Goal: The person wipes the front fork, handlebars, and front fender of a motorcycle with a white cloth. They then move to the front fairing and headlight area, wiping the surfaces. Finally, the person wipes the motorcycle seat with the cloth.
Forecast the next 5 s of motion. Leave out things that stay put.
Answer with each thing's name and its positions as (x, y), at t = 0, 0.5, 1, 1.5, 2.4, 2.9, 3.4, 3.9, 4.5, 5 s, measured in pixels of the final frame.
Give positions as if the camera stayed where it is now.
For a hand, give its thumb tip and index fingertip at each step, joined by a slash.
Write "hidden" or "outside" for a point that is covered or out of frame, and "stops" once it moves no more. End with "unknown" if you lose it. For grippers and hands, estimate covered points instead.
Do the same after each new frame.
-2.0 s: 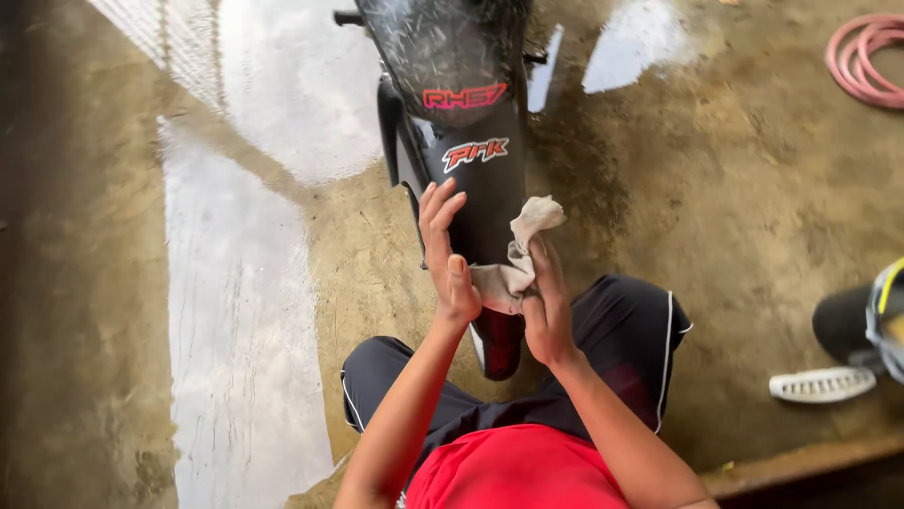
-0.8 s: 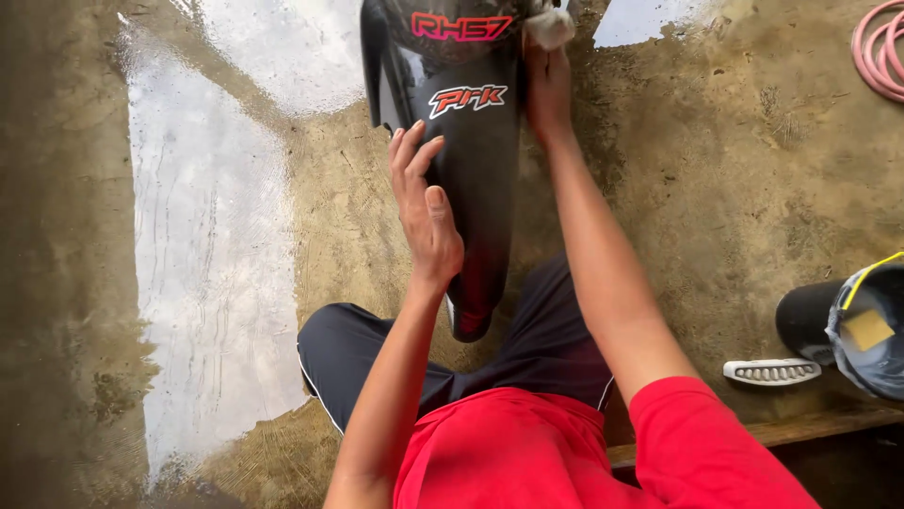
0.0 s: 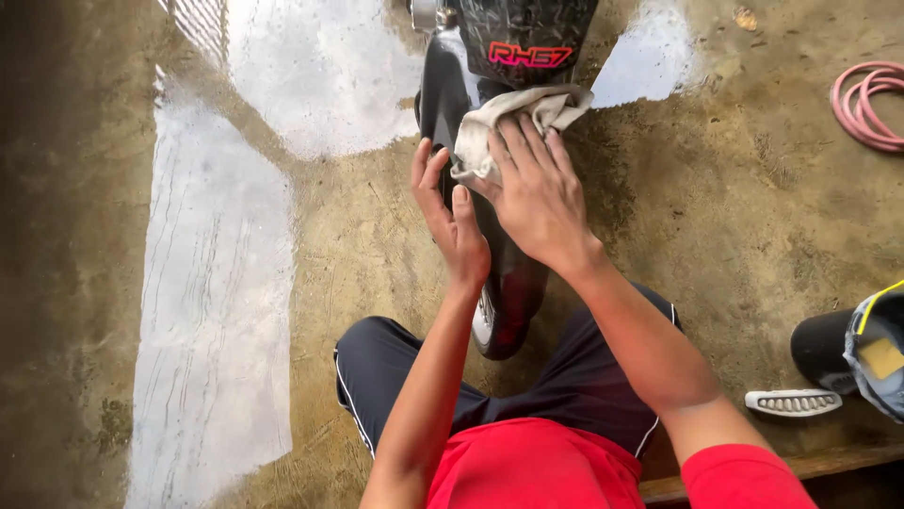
white cloth: (508, 124) (502, 153) (488, 118) (482, 146) (434, 132) (506, 314) (532, 195) (534, 150) (536, 88) (541, 151)
left hand: (457, 193)/(451, 150) (507, 168)/(463, 138) (469, 74)/(454, 35) (475, 165)/(457, 132) (448, 148)/(446, 150) (534, 332)/(519, 291) (524, 187)/(513, 143) (523, 188)/(505, 139) (521, 137)/(493, 67) (546, 188)/(522, 139)
right hand: (473, 176)/(490, 129) (544, 192)/(530, 137) (516, 173)/(540, 131) (534, 175)/(548, 131) (552, 167)/(557, 125) (559, 188)/(553, 151) (553, 239)/(551, 205) (480, 225)/(506, 156) (482, 146)/(495, 83) (517, 264)/(531, 201)

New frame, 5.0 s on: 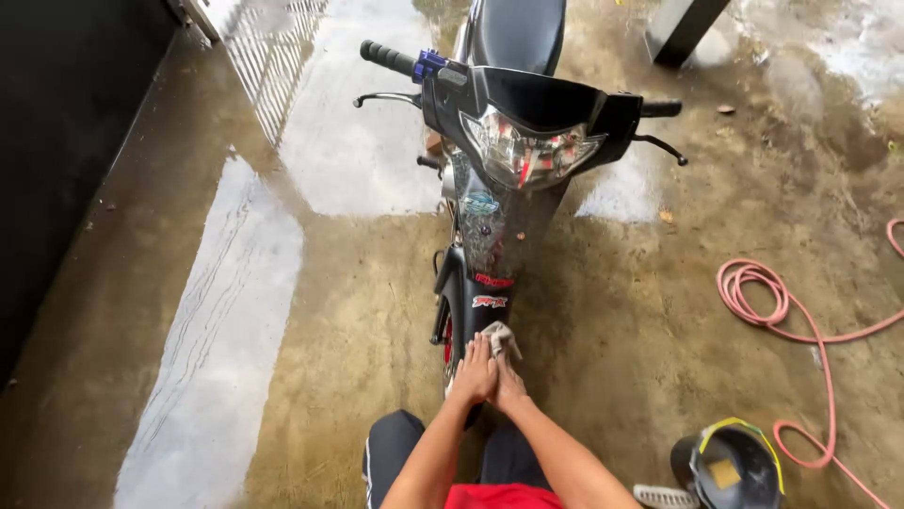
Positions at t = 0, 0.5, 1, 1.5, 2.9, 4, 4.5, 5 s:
white cloth: (499, 341) (514, 356) (449, 327) (281, 248) outside outside outside outside
left hand: (497, 360)/(492, 333) (500, 385)/(511, 343) (416, 331)/(413, 292) (269, 249)/(283, 244) outside outside outside outside
right hand: (481, 387)/(492, 359) (502, 384)/(508, 325) (478, 310)/(479, 307) (265, 251)/(290, 223) outside outside outside outside

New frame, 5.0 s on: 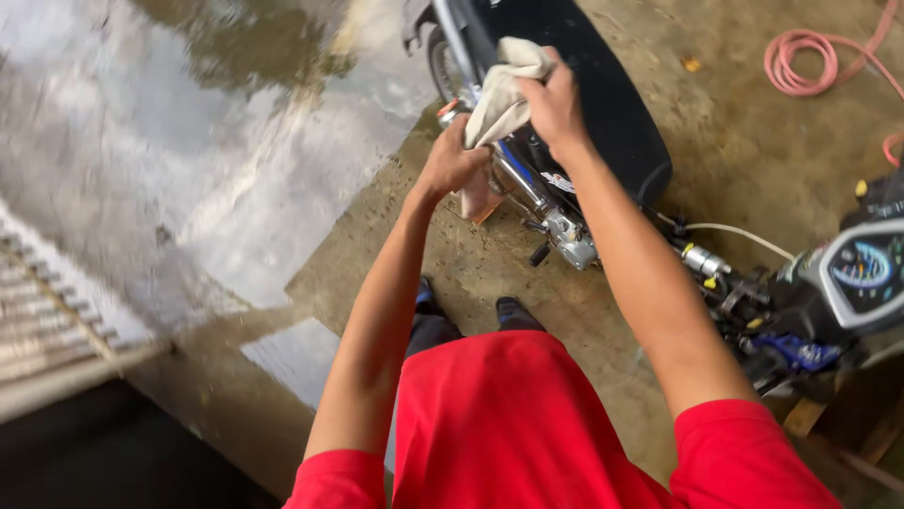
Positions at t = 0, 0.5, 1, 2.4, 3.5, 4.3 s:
white cloth: (500, 105) (525, 99) (536, 75) (574, 40) outside outside
left hand: (489, 155)/(486, 128) (496, 95)/(500, 69) (502, 50)/(528, 4) outside outside outside
right hand: (521, 89)/(516, 63) (550, 112)/(573, 102) (562, 80)/(602, 87) (557, 47)/(572, 31) outside outside

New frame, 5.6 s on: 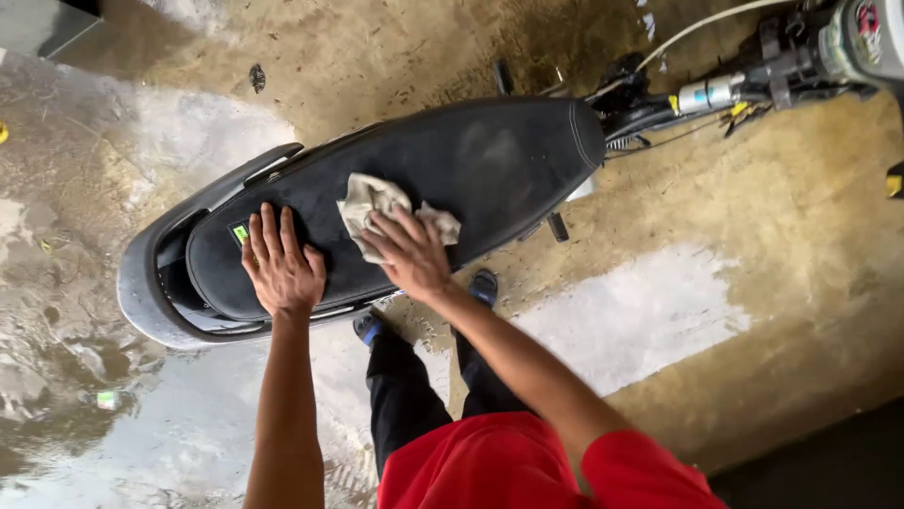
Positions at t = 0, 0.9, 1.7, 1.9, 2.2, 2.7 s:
white cloth: (387, 215) (385, 228) (544, 197) (440, 229) (386, 227) (223, 231)
left hand: (307, 247)/(284, 208) (317, 245)/(296, 207) (365, 258)/(352, 217) (366, 263)/(352, 224) (287, 287)/(264, 255) (169, 274)/(130, 247)
right hand: (376, 244)/(361, 228) (378, 255)/(372, 241) (513, 217)/(529, 193) (414, 263)/(422, 235) (369, 235)/(380, 209) (185, 252)/(167, 230)

